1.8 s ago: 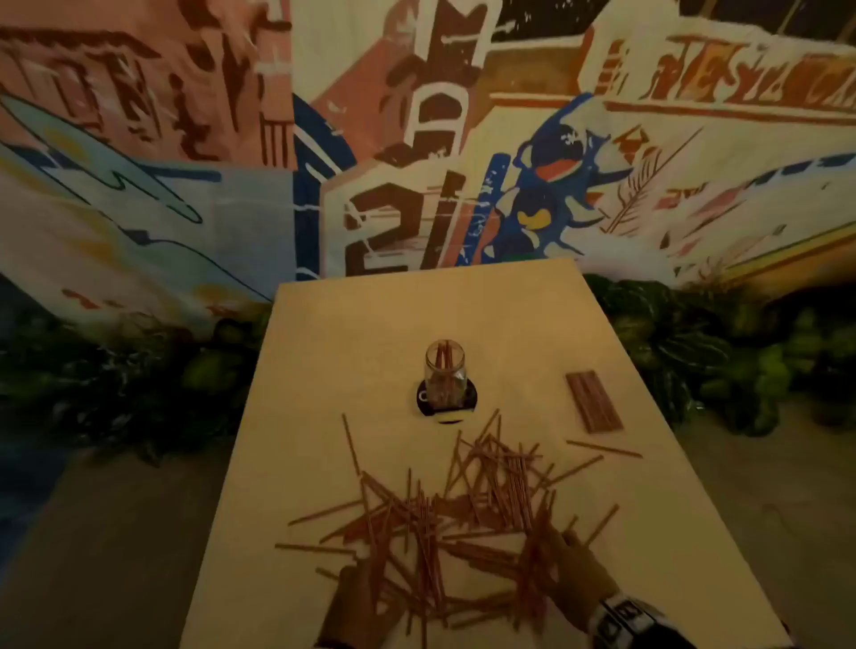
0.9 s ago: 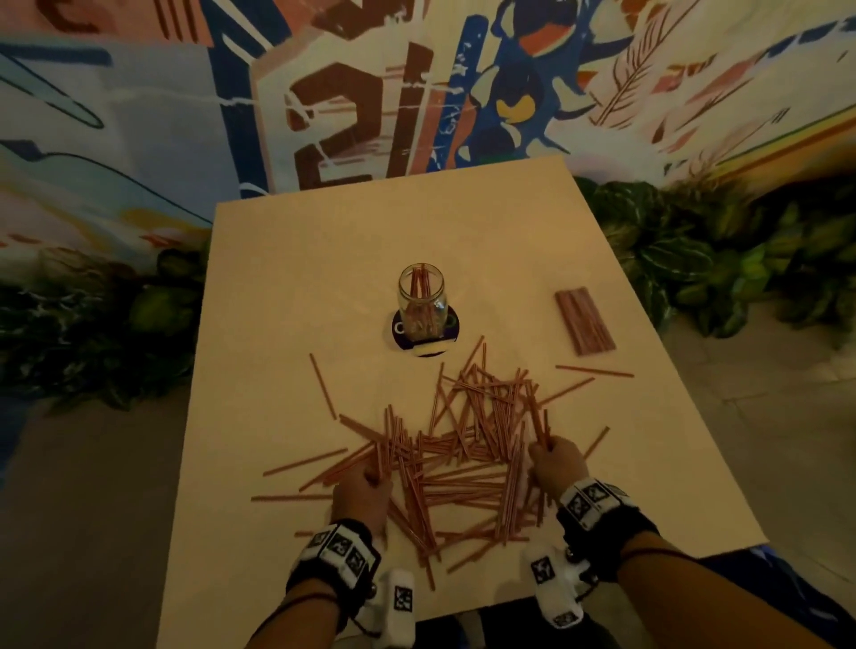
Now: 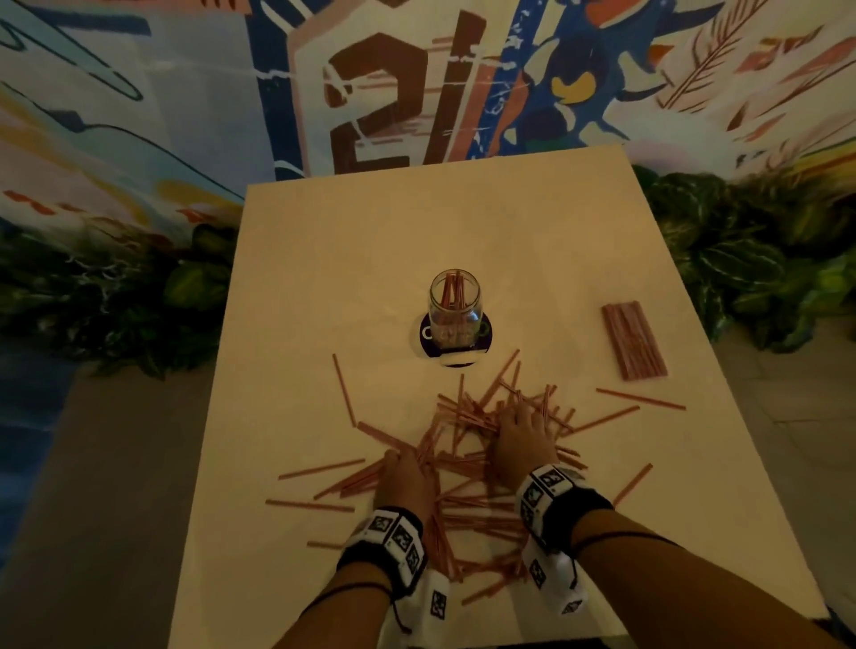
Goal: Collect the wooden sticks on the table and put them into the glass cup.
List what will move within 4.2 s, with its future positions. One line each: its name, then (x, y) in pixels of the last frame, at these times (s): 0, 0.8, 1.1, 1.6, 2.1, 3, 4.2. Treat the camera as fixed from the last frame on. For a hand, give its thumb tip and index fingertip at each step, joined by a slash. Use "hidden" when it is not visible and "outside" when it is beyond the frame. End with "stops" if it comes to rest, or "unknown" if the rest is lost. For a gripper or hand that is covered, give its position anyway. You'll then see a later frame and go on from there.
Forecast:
bundle of reddish wooden sticks: (511, 418) (488, 434) (470, 427) (455, 433) (439, 447) (402, 437) (428, 423)
left hand: (424, 459)/(408, 450) (419, 440)/(422, 465) (474, 419)/(470, 444) (478, 420)/(470, 445) (455, 422)/(462, 451) (415, 425)/(421, 450) (436, 400)/(451, 425)
right hand: (491, 434)/(505, 407) (485, 457)/(501, 479) (471, 453)/(481, 476) (459, 470)/(462, 482) (485, 419)/(465, 388) (502, 456)/(500, 448) (432, 460)/(440, 427)

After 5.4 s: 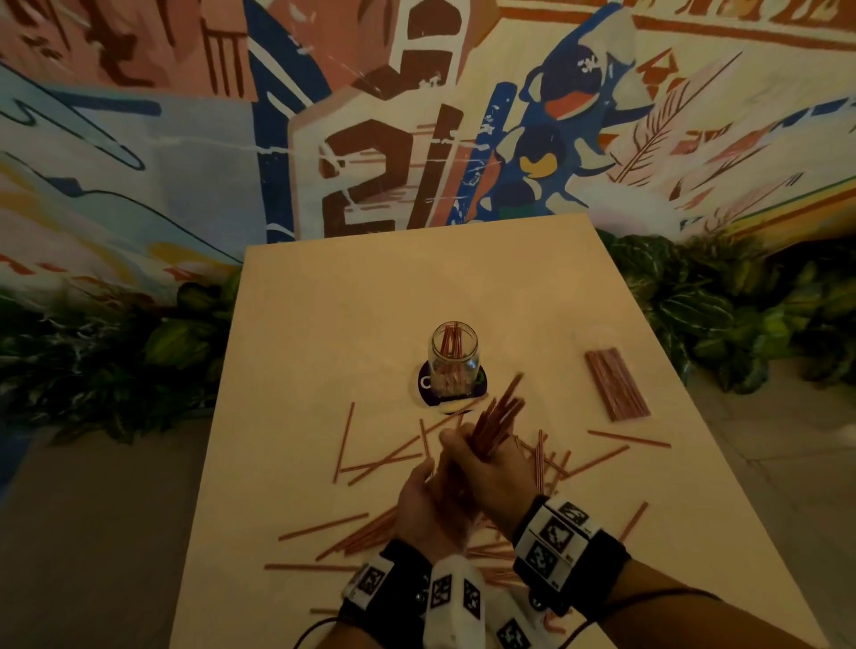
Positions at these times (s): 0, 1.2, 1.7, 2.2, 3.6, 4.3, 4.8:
bundle of reddish wooden sticks: (484, 435) (471, 449) (470, 441) (470, 436) (461, 339) (453, 347) (454, 351)
left hand: (442, 457)/(479, 450) (454, 452)/(480, 446) (434, 440)/(475, 445) (442, 429)/(475, 434) (429, 599)/(455, 556) (429, 509)/(430, 503) (395, 497)/(392, 500)
right hand: (440, 429)/(442, 463) (443, 425)/(440, 423) (434, 420)/(435, 431) (427, 441)/(437, 430) (452, 314)/(466, 314) (443, 323)/(451, 303) (537, 473)/(559, 466)

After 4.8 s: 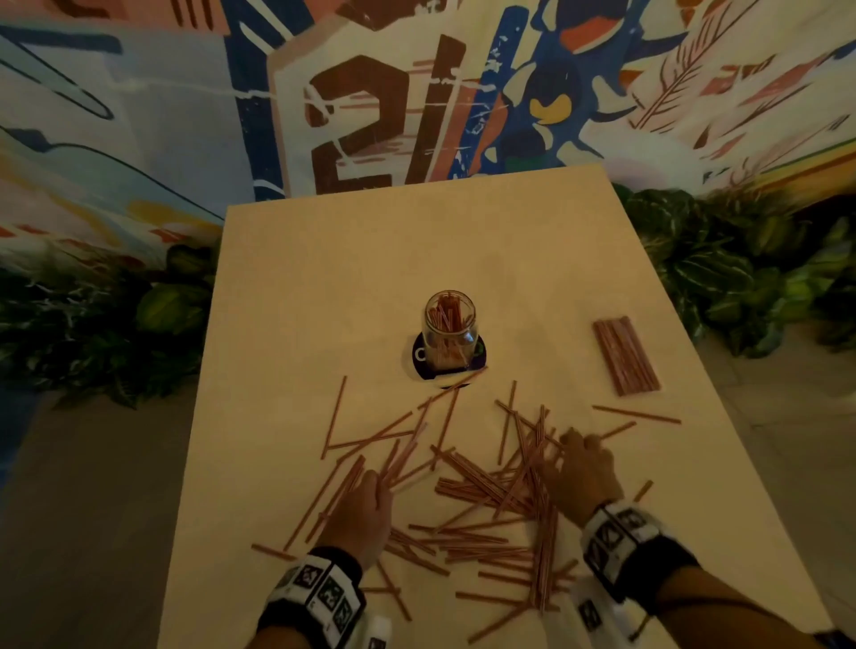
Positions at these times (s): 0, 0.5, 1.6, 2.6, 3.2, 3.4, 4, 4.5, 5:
bundle of reddish wooden sticks: (543, 488) (538, 483) (502, 432) (510, 437) (465, 441) (471, 444) (463, 451) (496, 426) (479, 401)
left hand: (386, 476)/(384, 478) (350, 494)/(340, 504) (374, 544)/(329, 491) (376, 483)/(375, 465) (439, 433)/(450, 430) (460, 441)/(461, 412) (466, 483)/(406, 403) (447, 442)/(460, 447) (428, 416)/(472, 422)
right hand: (537, 452)/(560, 444) (544, 537)/(548, 537) (478, 447)/(521, 439) (509, 446)/(516, 449) (460, 427)/(447, 455) (451, 416)/(438, 435) (440, 433)/(429, 464) (485, 404)/(477, 426) (449, 402)/(447, 395)

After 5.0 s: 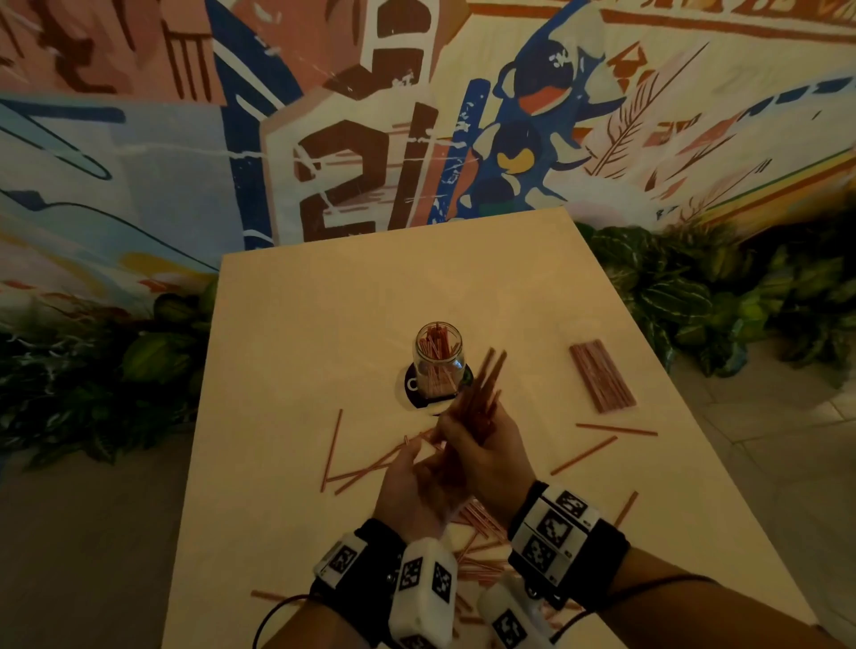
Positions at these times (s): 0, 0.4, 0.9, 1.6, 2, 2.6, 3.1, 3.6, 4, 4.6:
bundle of reddish wooden sticks: (471, 418) (464, 438) (469, 440) (468, 437) (462, 431) (470, 426) (476, 313) (450, 325) (440, 336) (439, 351)
left hand: (425, 438)/(465, 442) (439, 442)/(472, 437) (451, 440)/(478, 436) (452, 434)/(484, 436) (451, 431)/(475, 430) (437, 429)/(472, 427) (336, 453)/(315, 434) (431, 486)/(407, 454) (448, 501)/(414, 459) (455, 518)/(455, 477)
right hand: (444, 419)/(442, 412) (434, 435)/(432, 433) (432, 420)/(430, 427) (434, 427)/(436, 416) (420, 423)/(423, 412) (433, 414)/(434, 419) (467, 273)/(452, 296) (437, 290)/(424, 306) (432, 314)/(427, 320) (555, 415)/(547, 388)

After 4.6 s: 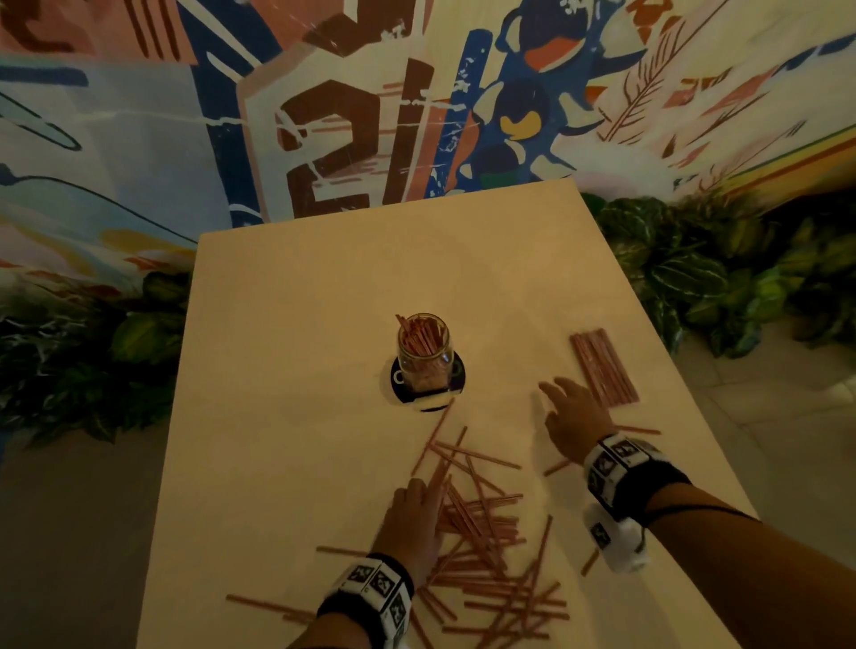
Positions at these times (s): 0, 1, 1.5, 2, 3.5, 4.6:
bundle of reddish wooden sticks: (479, 535) (479, 535) (484, 546) (462, 527) (413, 575) (409, 561)
left hand: (440, 521)/(441, 476) (456, 523)/(451, 496) (437, 520)/(445, 495) (415, 504)/(415, 466) (314, 607)/(321, 558) (340, 583)/(339, 561)
right hand: (550, 413)/(543, 382) (578, 548)/(572, 487) outside/(548, 612) (552, 550)/(547, 519) (462, 586)/(470, 544) (486, 562)/(493, 567)

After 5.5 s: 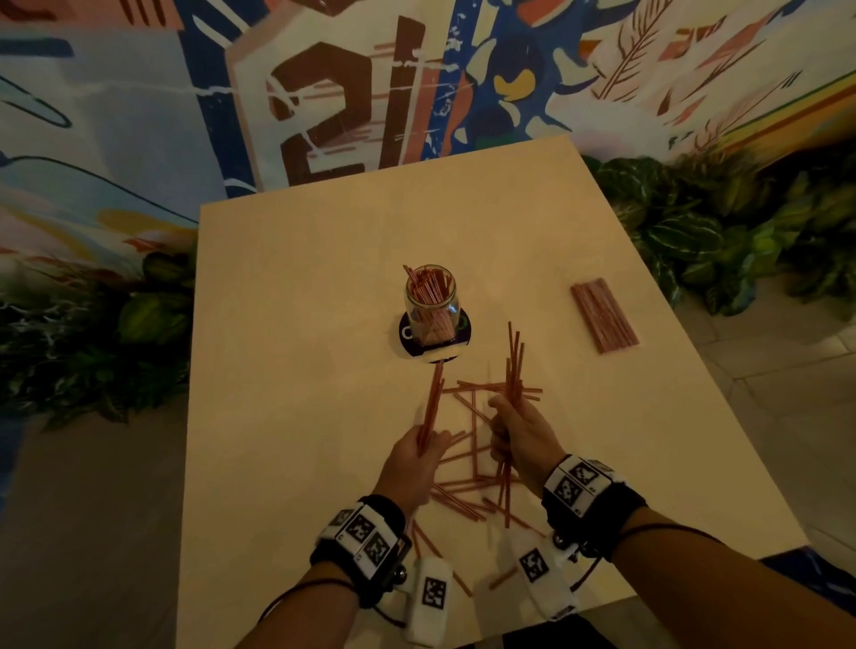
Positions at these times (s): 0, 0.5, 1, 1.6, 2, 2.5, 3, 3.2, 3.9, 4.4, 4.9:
bundle of reddish wooden sticks: (510, 415) (461, 396) (476, 404) (417, 390) (444, 365) (452, 398) (457, 424) (453, 426) (474, 406) (469, 390) (475, 385)
left hand: (446, 426)/(445, 444) (490, 408)/(483, 415) (483, 423)/(492, 417) (423, 385)/(443, 398) (459, 384)/(466, 380) (468, 402)/(471, 379) (506, 430)/(486, 426) (502, 423)/(487, 430) (485, 400)/(493, 385) (431, 397)/(474, 394) (445, 400)/(474, 415)
right hand: (496, 397)/(494, 407) (445, 460)/(485, 374) (477, 452)/(455, 405) (469, 382)/(461, 385) (483, 394)/(432, 418) (458, 404)/(434, 414) (472, 403)/(440, 416) (473, 403)/(437, 417) (458, 381)/(447, 407) (434, 382)/(439, 372) (457, 340)/(453, 378)

